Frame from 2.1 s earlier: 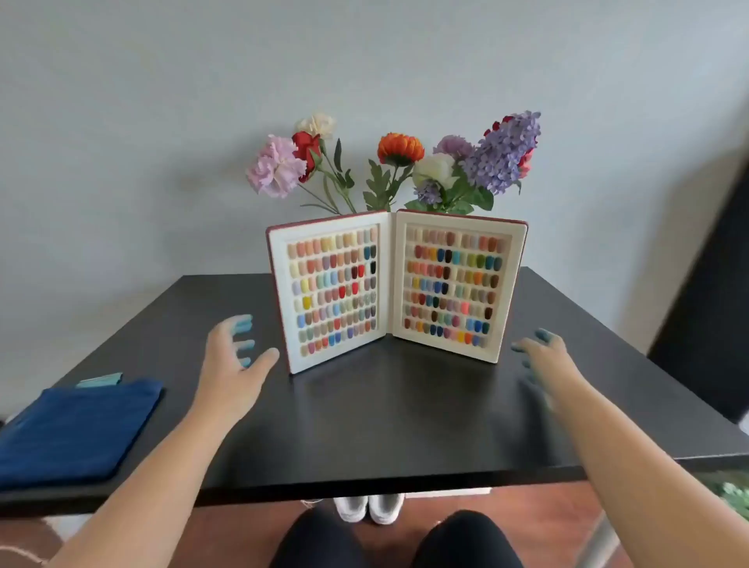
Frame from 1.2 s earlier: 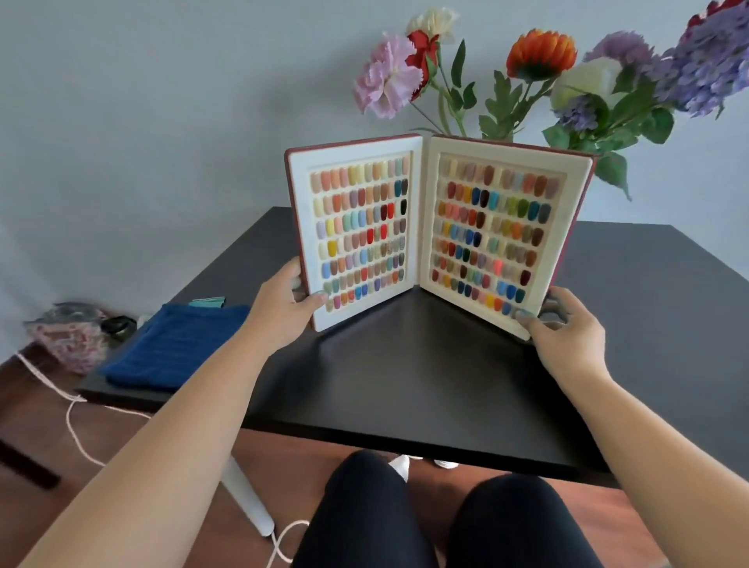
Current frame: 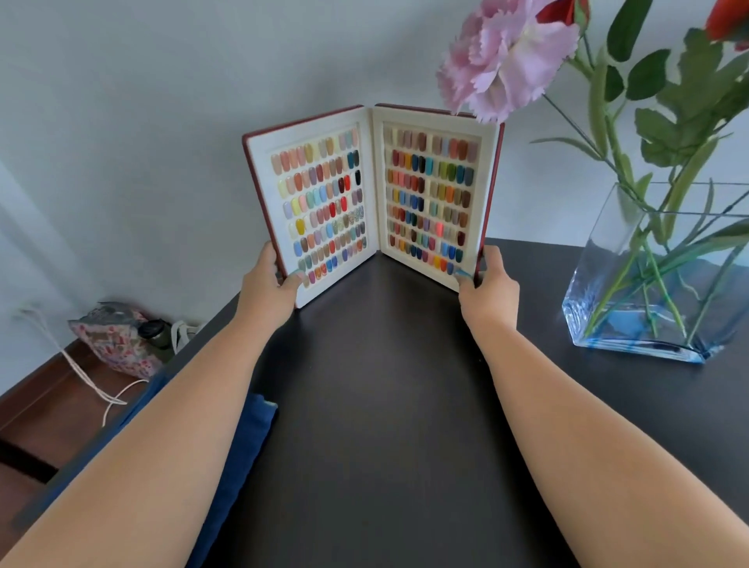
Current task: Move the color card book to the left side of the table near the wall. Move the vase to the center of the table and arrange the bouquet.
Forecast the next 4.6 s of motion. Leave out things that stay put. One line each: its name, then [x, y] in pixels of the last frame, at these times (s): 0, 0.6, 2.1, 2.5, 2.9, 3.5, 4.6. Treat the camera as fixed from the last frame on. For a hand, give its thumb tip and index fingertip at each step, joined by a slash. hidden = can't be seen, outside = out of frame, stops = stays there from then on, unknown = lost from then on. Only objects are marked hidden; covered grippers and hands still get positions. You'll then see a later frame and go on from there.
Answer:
nail color card book: [376, 197] [403, 177] [409, 174] stops
pink carnation: [506, 56] [506, 56] [506, 56] [506, 56] [506, 56] outside outside
left hand: [303, 272]/[287, 241] [327, 239]/[318, 214] [456, 257]/[432, 206] [588, 231]/[570, 181] [627, 177]/[607, 156] [720, 106]/[697, 90] outside
right hand: [461, 275]/[474, 252] [485, 255]/[495, 233] [512, 317]/[507, 299] outside outside outside outside

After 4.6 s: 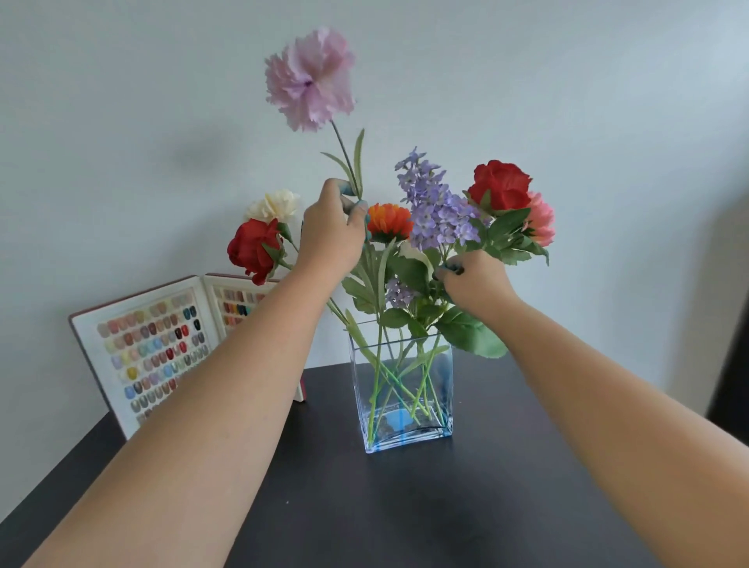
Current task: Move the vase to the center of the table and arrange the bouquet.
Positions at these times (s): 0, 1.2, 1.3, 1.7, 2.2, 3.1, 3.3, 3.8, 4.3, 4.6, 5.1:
pink carnation: [310, 80] [357, 172] stops
purple lilac sprig: [435, 205] [429, 205] [424, 205] [427, 209] [435, 209] [383, 216] [373, 213] [383, 214] [408, 214] [452, 225] [452, 225]
coral pink chrysanthemum: [538, 219] [538, 219] [538, 219] [538, 219] [538, 219] [490, 159] [525, 166] [493, 173] [491, 190] [536, 228] [536, 228]
left hand: [361, 200]/[355, 192] [379, 291]/[375, 281] [380, 292]/[372, 283] [387, 287]/[383, 273] [406, 300]/[395, 282] [418, 294]/[393, 281] [411, 292]/[386, 283] [414, 294]/[389, 276] [378, 303]/[383, 278] [378, 313]/[379, 297] [345, 307]/[331, 303]
right hand: [441, 269]/[449, 289] [413, 269]/[415, 282] [413, 270]/[417, 279] [428, 270]/[428, 266] [468, 291]/[471, 292] [463, 266]/[459, 272] [475, 272]/[464, 271] [444, 279]/[437, 278] [438, 287]/[448, 297] [445, 316]/[456, 305] [476, 327]/[459, 311]

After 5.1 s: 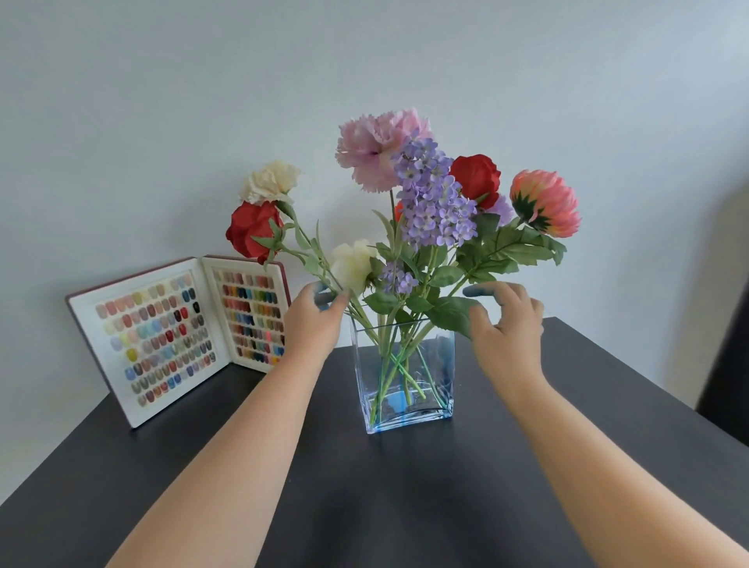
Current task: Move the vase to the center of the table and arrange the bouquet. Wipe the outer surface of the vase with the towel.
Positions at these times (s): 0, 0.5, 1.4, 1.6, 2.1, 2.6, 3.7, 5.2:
blue towel: hidden hidden hidden hidden hidden outside outside [409, 523]
red rose and cream carnation bunch: [261, 212] [282, 176] [351, 165] [351, 169] [375, 182] stops
left hand: [347, 289]/[333, 285] [352, 276]/[338, 263] [382, 286]/[364, 255] [381, 294]/[372, 269] [364, 305]/[361, 287] [271, 382]/[281, 362] outside [389, 434]/[394, 425]
right hand: [480, 309]/[463, 292] [454, 308]/[436, 298] [418, 289]/[426, 283] [399, 281]/[410, 282] [410, 280]/[420, 295] [369, 340]/[359, 331] outside [395, 424]/[398, 370]

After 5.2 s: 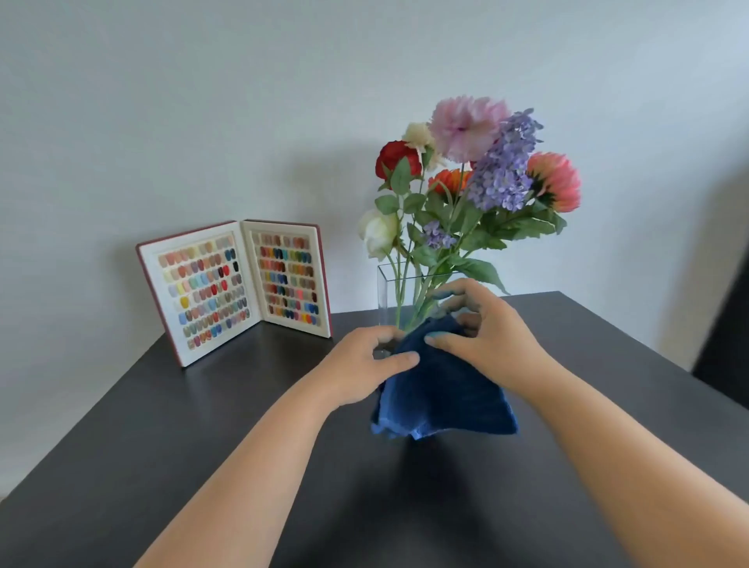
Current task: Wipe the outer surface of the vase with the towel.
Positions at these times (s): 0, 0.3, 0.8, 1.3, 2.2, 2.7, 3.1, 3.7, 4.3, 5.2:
blue towel: [442, 389] [448, 353] [430, 379] [471, 363] [471, 333] [444, 310] [431, 318] [434, 350] [408, 352] [448, 349]
left hand: [418, 352]/[421, 348] [422, 313]/[426, 320] [396, 343]/[380, 337] [418, 355]/[412, 342] [438, 309]/[436, 304] [400, 266]/[381, 256] stops
right hand: [425, 340]/[429, 296] [468, 404]/[463, 384] [455, 392]/[457, 346] [480, 339]/[481, 326] [473, 330]/[479, 317] [442, 340]/[443, 309] [442, 343]/[423, 328] [450, 371]/[430, 371] [414, 375]/[398, 372] [466, 368]/[445, 363]

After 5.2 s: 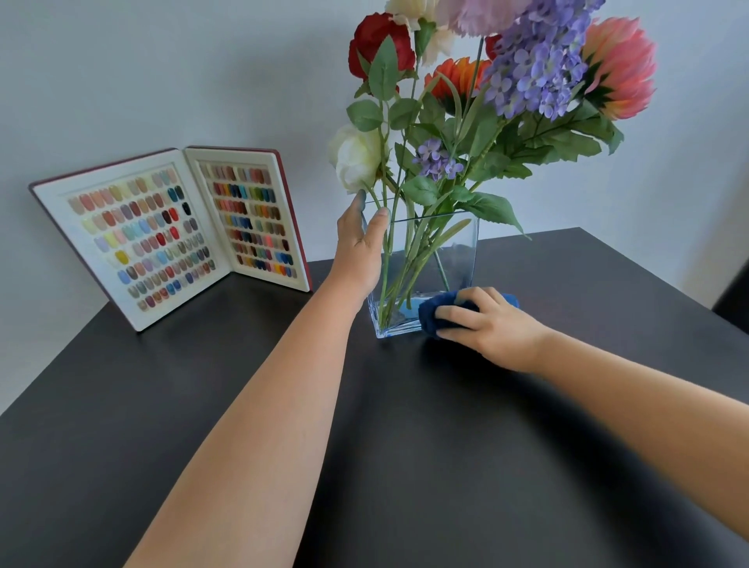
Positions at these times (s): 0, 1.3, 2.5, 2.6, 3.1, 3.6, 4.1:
blue towel: [447, 312] [472, 287] [425, 316] [446, 312] [424, 304] [392, 254] [408, 253]
right hand: [467, 330]/[443, 324] [505, 309]/[471, 296] [443, 343]/[427, 341] [468, 337]/[446, 333] [443, 324]/[422, 322] [410, 268]/[386, 270] [425, 266]/[407, 270]

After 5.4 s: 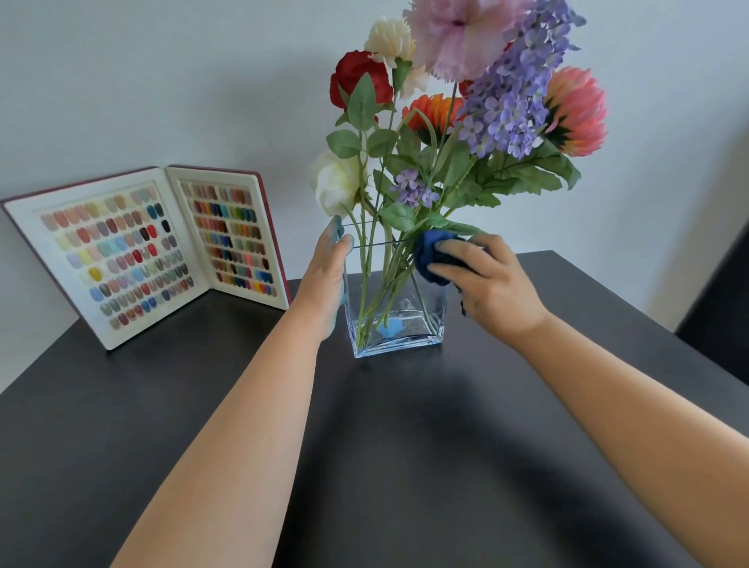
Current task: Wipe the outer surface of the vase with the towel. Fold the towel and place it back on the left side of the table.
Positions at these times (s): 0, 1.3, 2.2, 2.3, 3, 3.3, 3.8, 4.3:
blue towel: [439, 255] [360, 273] [426, 319] [431, 335] [445, 331] [441, 360] [349, 380] [218, 427]
left hand: [350, 237]/[341, 216] [352, 236]/[346, 214] [353, 237]/[345, 216] [354, 237]/[346, 216] [353, 234]/[345, 213] [346, 235]/[336, 213] [329, 342]/[335, 338] [164, 429]/[187, 387]
right hand: [474, 264]/[442, 261] [376, 267]/[361, 276] [452, 331]/[428, 328] [460, 349]/[436, 343] [468, 354]/[442, 344] [460, 343]/[421, 342] [349, 357]/[336, 318] [213, 363]/[195, 350]

